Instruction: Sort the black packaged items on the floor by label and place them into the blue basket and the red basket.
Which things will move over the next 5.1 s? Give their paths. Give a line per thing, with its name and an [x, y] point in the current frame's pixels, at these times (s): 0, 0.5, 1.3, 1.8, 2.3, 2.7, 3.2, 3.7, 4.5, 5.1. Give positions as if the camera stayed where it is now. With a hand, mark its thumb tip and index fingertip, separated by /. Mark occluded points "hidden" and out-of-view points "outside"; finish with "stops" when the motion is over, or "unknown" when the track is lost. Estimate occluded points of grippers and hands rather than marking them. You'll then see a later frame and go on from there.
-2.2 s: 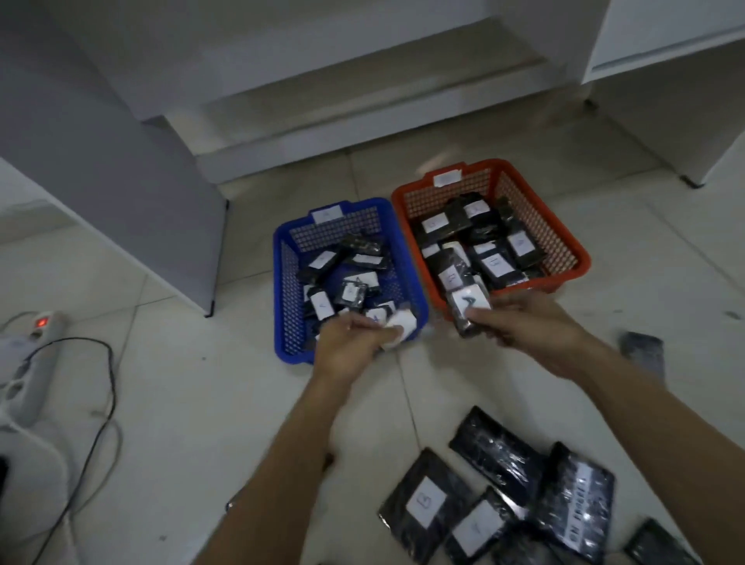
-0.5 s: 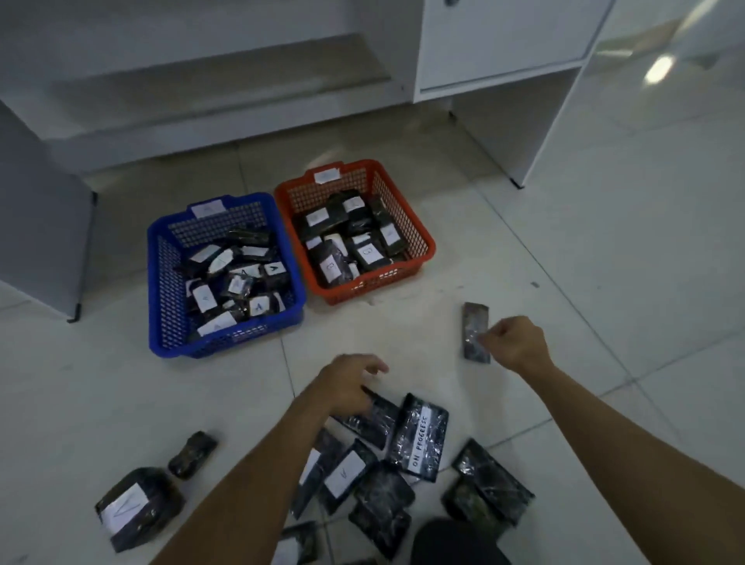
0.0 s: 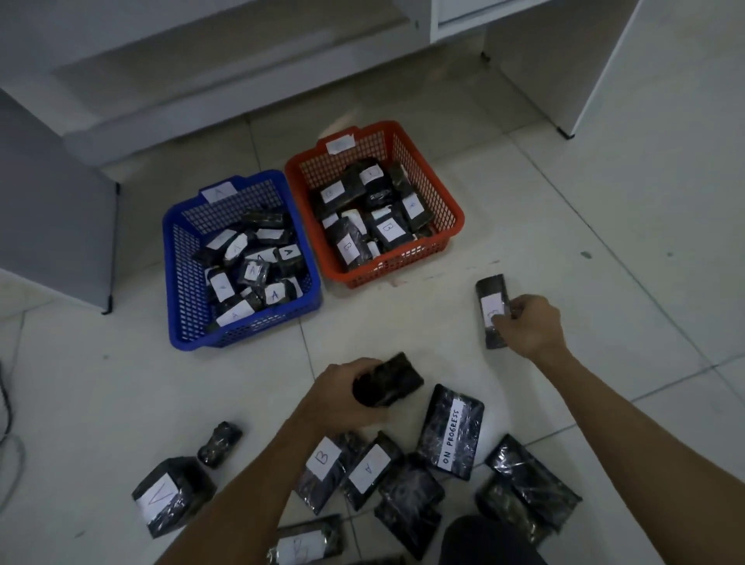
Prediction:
slim shiny packet labelled B: [494, 310] [423, 356] [392, 361] [362, 221] [359, 245] stops
thick rectangular black packet labelled A: [389, 380] [355, 365] [217, 284] [228, 291] [225, 297] stops
black packet labelled ON PROGRESS: [451, 431] [451, 431] [451, 431] [451, 431] [451, 431] [451, 431] [451, 431] [454, 430] [368, 452] [295, 389]
small olive-black packet labelled B: [508, 510] [508, 510] [508, 510] [508, 510] [508, 510] [508, 510] [508, 510] [501, 482] [458, 443] [424, 436]
left hand: [385, 414]/[390, 376] [333, 365]/[363, 363] [213, 288]/[204, 268] [225, 292]/[223, 274] [235, 308]/[231, 285] [249, 397]/[243, 357] [411, 487]/[393, 451] [451, 447]/[437, 409] [330, 456]/[363, 441] [287, 395]/[279, 365]
right hand: [498, 319]/[504, 322] [427, 382]/[424, 361] [380, 374]/[393, 330] [367, 226]/[374, 213] [356, 231]/[373, 240] [407, 364]/[415, 372] [534, 541]/[543, 544] [486, 511]/[514, 478] [462, 452]/[450, 435] [422, 460]/[419, 443]

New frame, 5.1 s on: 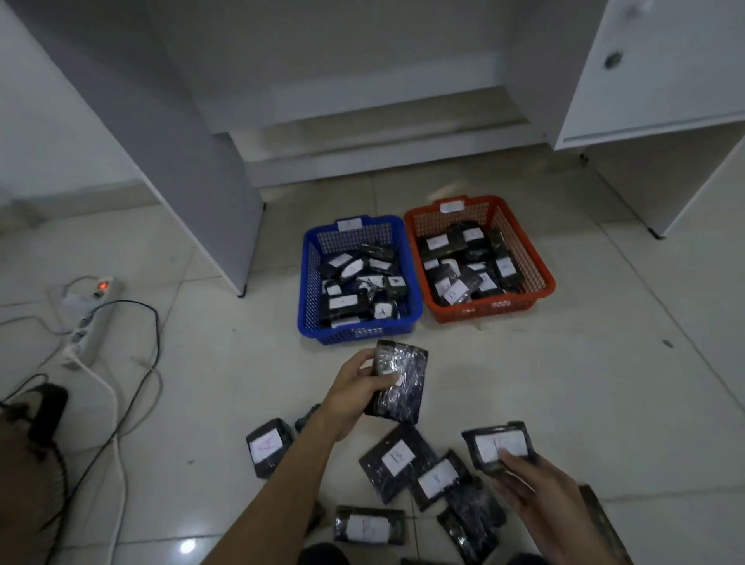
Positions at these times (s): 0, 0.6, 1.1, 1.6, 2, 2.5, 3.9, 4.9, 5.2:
black packet labelled ON PROGRESS: [398, 381] [350, 271] [363, 277] stops
small olive-black packet labelled B: [499, 446] [456, 341] [438, 257] stops
large flat black packet labelled B: [397, 459] [397, 459] [397, 459] [397, 459] [397, 459] [398, 460] [307, 353] [460, 272] [458, 278]
flat black packet labelled A: [439, 479] [439, 479] [439, 479] [439, 479] [439, 479] [435, 472] [335, 287] stops
left hand: [400, 380]/[394, 358] [349, 267]/[349, 263] [356, 272]/[345, 274] [356, 269]/[350, 277] [394, 415]/[378, 403] [389, 482]/[371, 456] [296, 356]/[296, 345] [400, 301]/[397, 288] [405, 304]/[401, 289]
right hand: [498, 462]/[494, 451] [458, 356]/[458, 347] [441, 259]/[454, 264] [459, 272]/[462, 268] [437, 422]/[445, 418] [425, 486]/[454, 455] [338, 285]/[344, 286] [475, 272]/[483, 273] [486, 263]/[500, 263]

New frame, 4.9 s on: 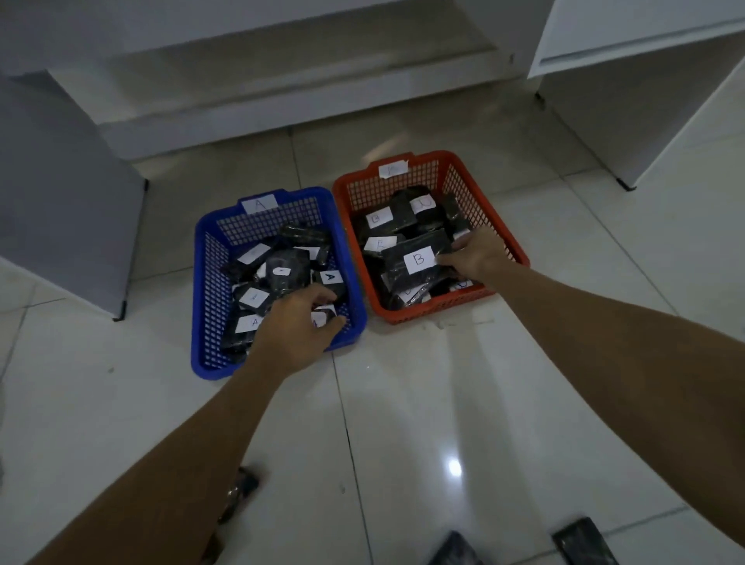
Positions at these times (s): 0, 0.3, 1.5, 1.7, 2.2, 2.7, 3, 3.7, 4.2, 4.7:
long flat black packet labelled B: [584, 544] [584, 544] [555, 519] [507, 489] [471, 479] [403, 427] [409, 250] [381, 222] stops
square black packet labelled A: [455, 551] [455, 551] [447, 514] [415, 501] [390, 489] [296, 453] [262, 387] [290, 294] [242, 251] [236, 248]
left hand: [340, 317]/[333, 297] [346, 324]/[339, 301] [443, 532]/[452, 541] [394, 512]/[420, 524] [396, 516]/[397, 501] [297, 465]/[294, 453] [268, 409]/[264, 372] [282, 305]/[284, 284] [170, 330]/[172, 320] [180, 346]/[178, 336]
right hand: [437, 260]/[447, 260] [452, 250]/[469, 247] [557, 539]/[565, 532] [518, 523]/[504, 505] [483, 517]/[466, 492] [408, 449]/[403, 433] [410, 270]/[408, 260] [287, 281]/[290, 273] [240, 250]/[259, 246] [216, 269]/[235, 248]

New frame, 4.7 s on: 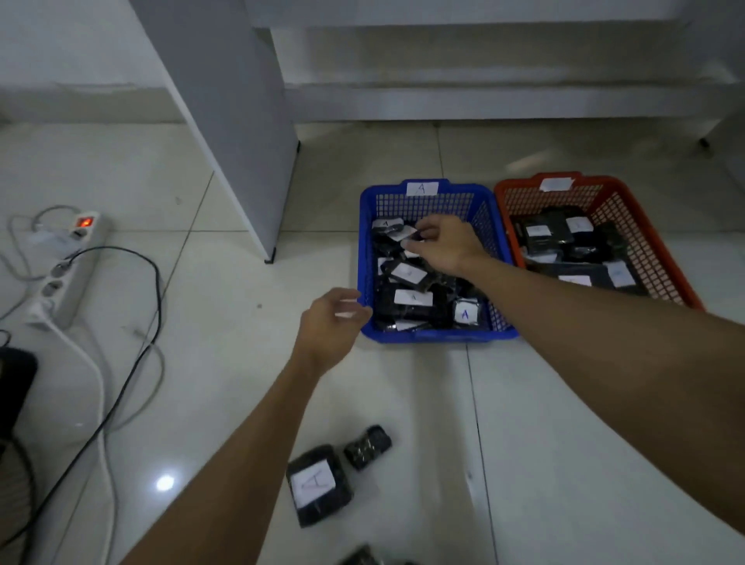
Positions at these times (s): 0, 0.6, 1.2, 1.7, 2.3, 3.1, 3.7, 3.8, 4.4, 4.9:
shiny black packet labelled A: outside outside outside outside outside outside outside outside outside [603, 540]
tiny black packet labelled B: [368, 447] [368, 447] [378, 437] [421, 445] [456, 404] [590, 261] stops
narrow black packet labelled B: outside outside outside [510, 464] [554, 398] hidden hidden hidden hidden hidden
left hand: [368, 307]/[361, 298] [389, 476]/[375, 440] [375, 461]/[367, 458] [429, 480]/[415, 424] [466, 418]/[442, 395] [590, 256]/[593, 249] [587, 283]/[592, 280] [575, 344]/[575, 334] outside outside
right hand: [402, 244]/[414, 228] outside/[500, 546] outside [528, 489]/[530, 459] [578, 420]/[575, 404] [656, 292]/[669, 283] [711, 327]/[697, 326] [688, 380]/[686, 381] outside [635, 549]/[615, 559]

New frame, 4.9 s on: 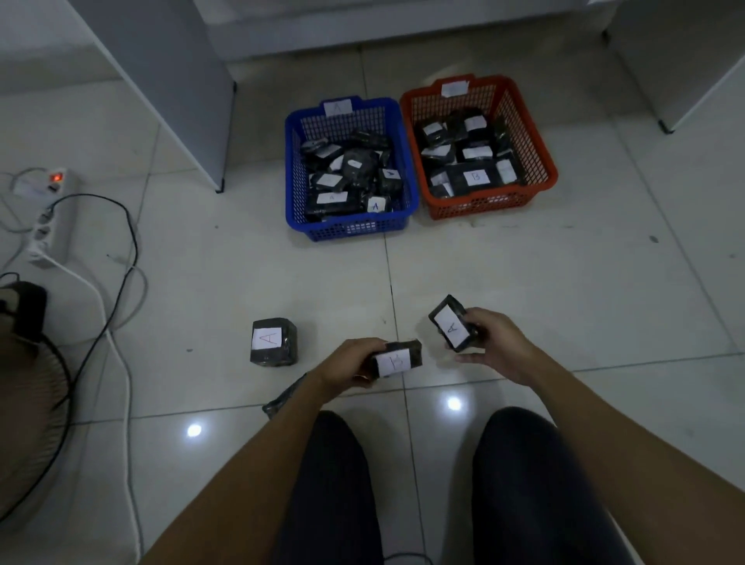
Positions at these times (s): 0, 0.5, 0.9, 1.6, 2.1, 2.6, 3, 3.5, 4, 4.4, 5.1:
shiny black packet labelled A: [453, 324] [443, 306] [434, 286] [344, 191] [339, 186] stops
black B packet with handwritten note: [395, 360] [384, 318] [371, 293] [288, 251] [359, 228] [475, 158] stops
boxy black package labelled A: [274, 341] [274, 341] [274, 341] [274, 341] [274, 341] [274, 341] [274, 341] [274, 341] [277, 345] [301, 319] [327, 211]
oblong black packet labelled A: [281, 401] [281, 401] [281, 401] [281, 401] [281, 401] [281, 401] [281, 401] [281, 401] [299, 395] [362, 296] [407, 228]
left hand: [384, 347]/[394, 360] [369, 286]/[387, 325] [351, 275]/[372, 281] [284, 250]/[287, 238] [348, 230]/[352, 223] [414, 180]/[409, 160] [403, 174]/[397, 164] [284, 309]/[270, 290] [281, 359]/[265, 337] [302, 322]/[293, 302] [320, 208]/[318, 203]
right hand: [463, 318]/[452, 327] [452, 302]/[436, 304] [444, 290]/[438, 286] [348, 192]/[362, 180] [367, 229]/[366, 212] [485, 158]/[488, 154] [498, 146]/[500, 144] [327, 359]/[321, 345] [316, 399]/[299, 387] [377, 281]/[366, 291] [422, 220]/[407, 232]

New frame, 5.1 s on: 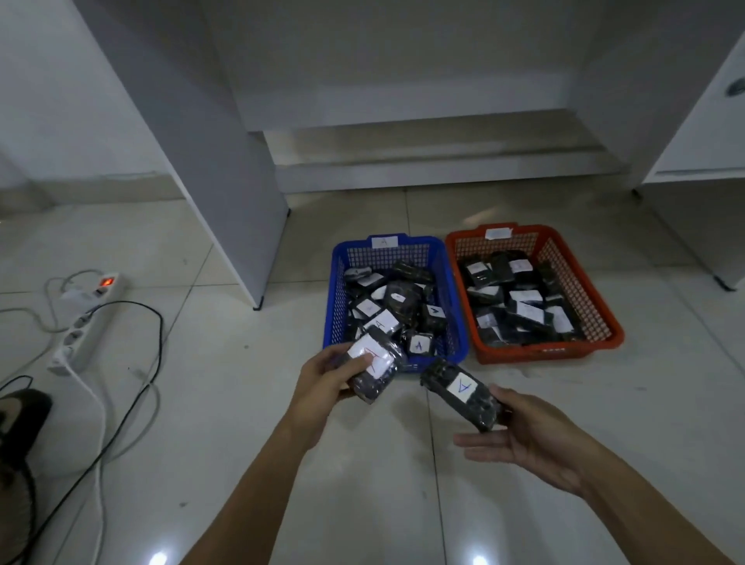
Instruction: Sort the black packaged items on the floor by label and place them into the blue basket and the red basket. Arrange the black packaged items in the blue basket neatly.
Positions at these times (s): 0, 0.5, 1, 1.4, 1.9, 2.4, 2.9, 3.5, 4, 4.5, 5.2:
square black packet labelled A: [357, 275] [357, 275] [357, 275] [357, 275] [357, 275] [357, 275] [357, 275] [357, 275] [365, 264] [368, 271] [422, 338]
boxy black package labelled A: [374, 363] [359, 276] [363, 277] [361, 277] [361, 277] [361, 277] [361, 277] [361, 275] [332, 241] [326, 241] [345, 251]
oblong black packet labelled A: [463, 394] [416, 292] stops
left hand: [367, 363]/[365, 353] [362, 269]/[357, 269] [362, 272]/[352, 263] [337, 279]/[329, 264] [310, 296]/[302, 273] [350, 269]/[346, 262] [374, 241]/[372, 238] [354, 294]/[359, 271] [331, 263]/[329, 233] [325, 265]/[321, 232] [341, 276]/[340, 241]
right hand: [483, 390]/[462, 399] [416, 290]/[415, 297] [417, 295]/[424, 303] [408, 286]/[421, 280] [439, 297]/[474, 306] [412, 267]/[421, 269] [417, 253]/[420, 252] [381, 261]/[378, 257] [353, 265]/[364, 271] [375, 261]/[376, 257] [427, 310]/[424, 307]

